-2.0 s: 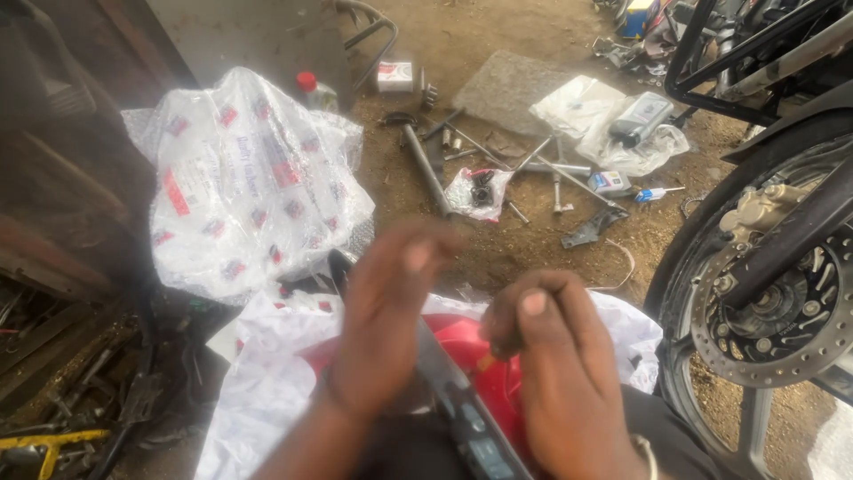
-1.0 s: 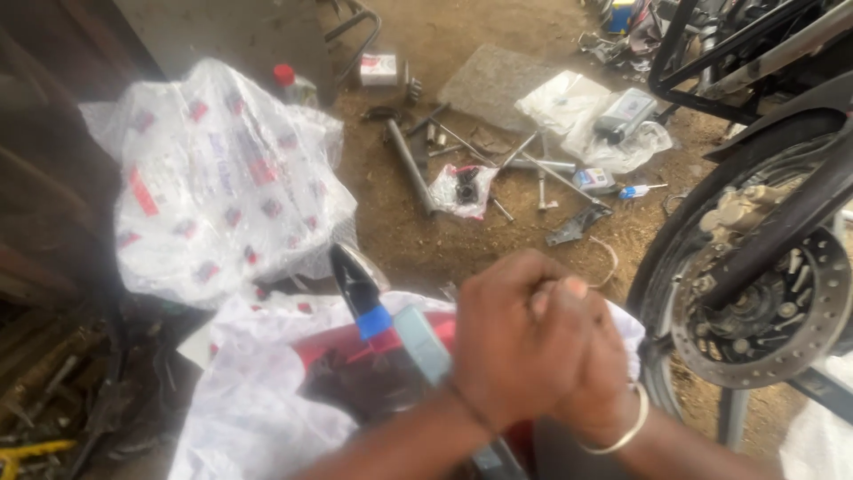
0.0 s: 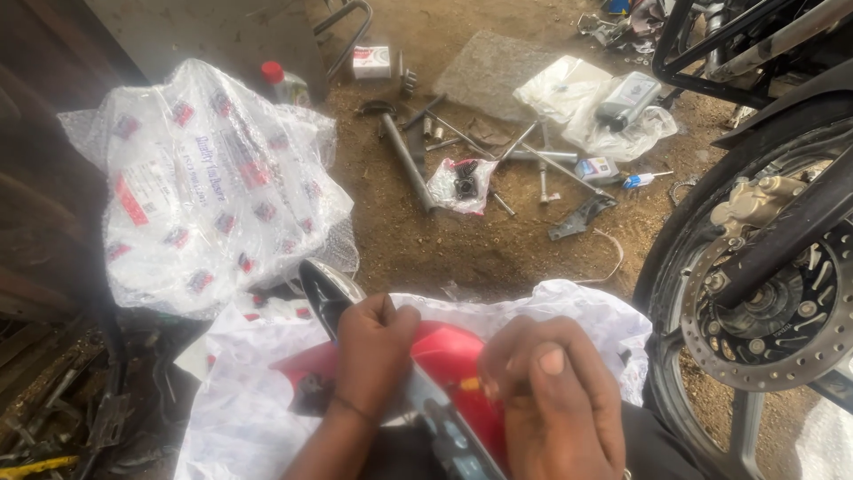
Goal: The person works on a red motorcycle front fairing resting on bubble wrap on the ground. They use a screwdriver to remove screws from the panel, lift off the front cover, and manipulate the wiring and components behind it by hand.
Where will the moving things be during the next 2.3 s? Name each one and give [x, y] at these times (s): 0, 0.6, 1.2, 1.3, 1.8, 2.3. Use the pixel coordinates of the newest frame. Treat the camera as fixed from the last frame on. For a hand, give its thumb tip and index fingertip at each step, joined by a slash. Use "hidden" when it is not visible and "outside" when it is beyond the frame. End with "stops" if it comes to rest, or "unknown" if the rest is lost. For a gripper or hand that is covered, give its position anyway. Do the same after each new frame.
green and yellow screwdriver: [480, 384] [491, 372] [502, 360] [508, 363] [493, 378] [483, 386]
left hand: [412, 303]/[394, 336] [409, 319]/[389, 343] [416, 316]/[392, 320] [419, 332]/[395, 328] [432, 375]/[443, 386] [423, 365]/[443, 388]
right hand: [546, 354]/[518, 372] [512, 358]/[498, 384] [562, 331]/[540, 321] [564, 340]/[532, 344] [579, 332]/[548, 351] [584, 369]/[565, 404]

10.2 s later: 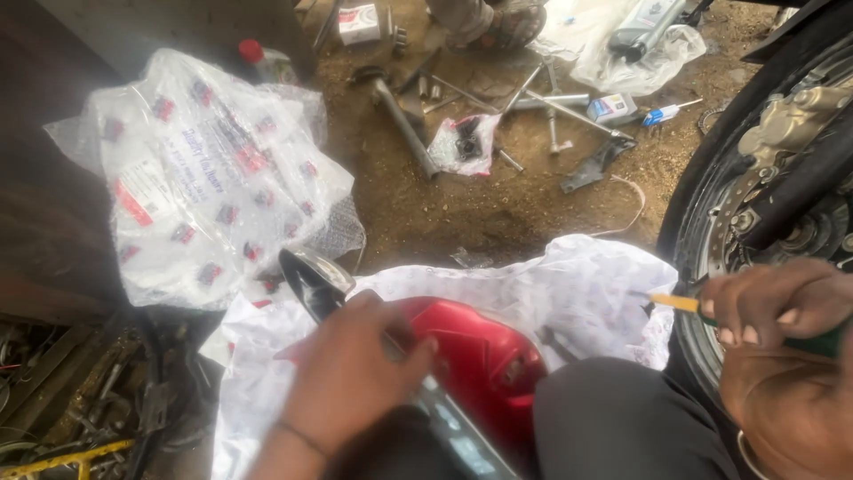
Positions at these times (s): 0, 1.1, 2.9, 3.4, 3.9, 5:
red motorcycle front fairing: [440, 373] [414, 405] [470, 382] [459, 362] [460, 365] [442, 383]
green and yellow screwdriver: [720, 313] [626, 331] hidden hidden hidden [604, 331]
black turn indicator with blue tape: [315, 283] [297, 303] [447, 245] [423, 233] [385, 267] [312, 357]
left hand: [428, 325]/[413, 318] [433, 420]/[348, 363] [340, 354]/[335, 339] [374, 330]/[355, 281] [362, 382]/[345, 332] unknown
right hand: outside/[802, 356] [605, 328]/[610, 320] unknown

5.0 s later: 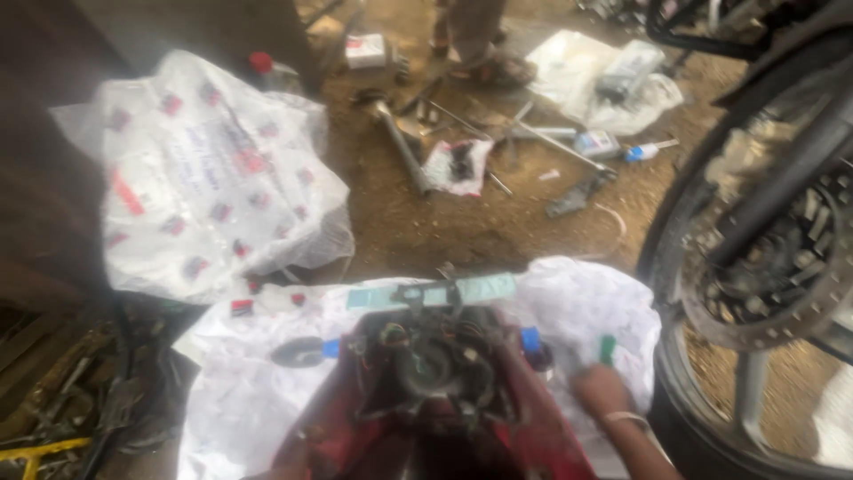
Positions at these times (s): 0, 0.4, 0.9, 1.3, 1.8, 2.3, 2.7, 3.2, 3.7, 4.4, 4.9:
red motorcycle front fairing: [429, 393] [429, 393] [482, 386] [498, 379] [504, 374] [517, 385] [513, 389] [502, 382] [504, 386] [492, 387] [487, 388]
metal wrench: hidden [650, 274] [358, 395] [412, 406] [414, 406] [416, 405] [418, 405] [418, 402] [418, 399] [395, 410] [418, 411]
black turn indicator with blue tape: [303, 352] [303, 352] hidden hidden hidden hidden hidden hidden [324, 408] [315, 410] [310, 417]
right hand: [575, 380]/[580, 382] [625, 283]/[625, 278] [377, 417]/[366, 408] [420, 426]/[414, 397] [383, 385]/[388, 380] outside/[424, 452] [426, 425]/[425, 396] [393, 408]/[402, 397] [432, 442]/[435, 398] [412, 445]/[405, 399] [444, 458]/[444, 424]

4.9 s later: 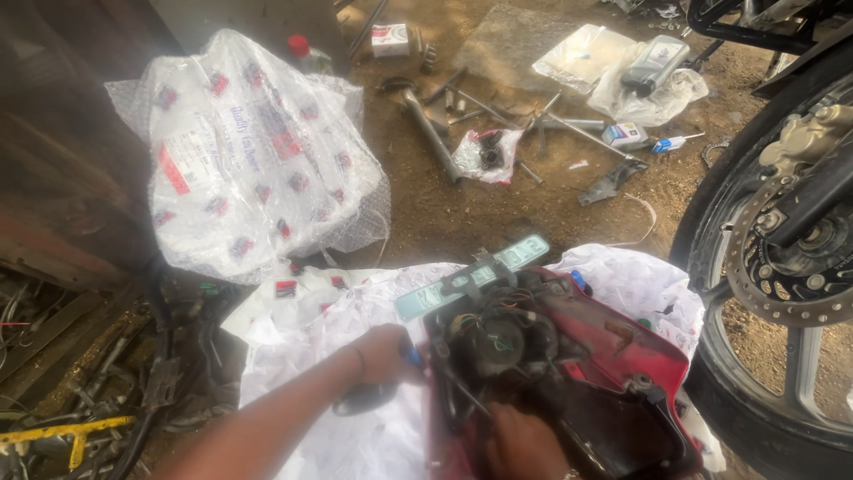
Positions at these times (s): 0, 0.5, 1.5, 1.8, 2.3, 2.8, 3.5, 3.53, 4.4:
left hand: [422, 388]/[417, 378] [415, 358]/[408, 337] [418, 356]/[409, 338] [422, 355]/[411, 336] [415, 347]/[411, 337] [418, 347]/[414, 334] [418, 352]/[415, 334] [419, 351]/[415, 334] [411, 348]/[408, 335]
right hand: [493, 437]/[492, 404] [574, 465]/[566, 446] [431, 349]/[423, 340] [432, 348]/[425, 341] [435, 350]/[431, 339] [434, 355]/[432, 339] [437, 346]/[436, 334] [437, 345]/[435, 335] [429, 352]/[428, 343]

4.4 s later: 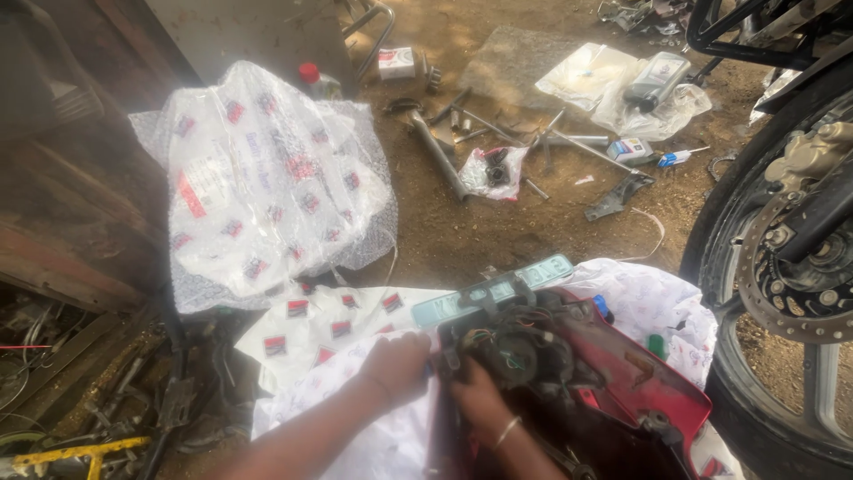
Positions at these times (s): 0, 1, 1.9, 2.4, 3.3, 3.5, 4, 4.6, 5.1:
red motorcycle front fairing: [562, 381] [550, 394] [555, 398] stops
left hand: [422, 367]/[419, 354] [391, 452]/[395, 424] [412, 447]/[422, 429] [476, 435]/[477, 414] [445, 437]/[440, 431] [449, 427]/[454, 419] [457, 421]/[453, 415] [468, 363]/[457, 365] [442, 336]/[433, 338]
right hand: [440, 371]/[439, 362] [469, 437]/[470, 429] [492, 438]/[481, 422] [487, 410]/[481, 401] [490, 400]/[481, 397] [491, 409]/[497, 388] [460, 435]/[459, 416] [476, 420]/[472, 404] [471, 424]/[464, 409]

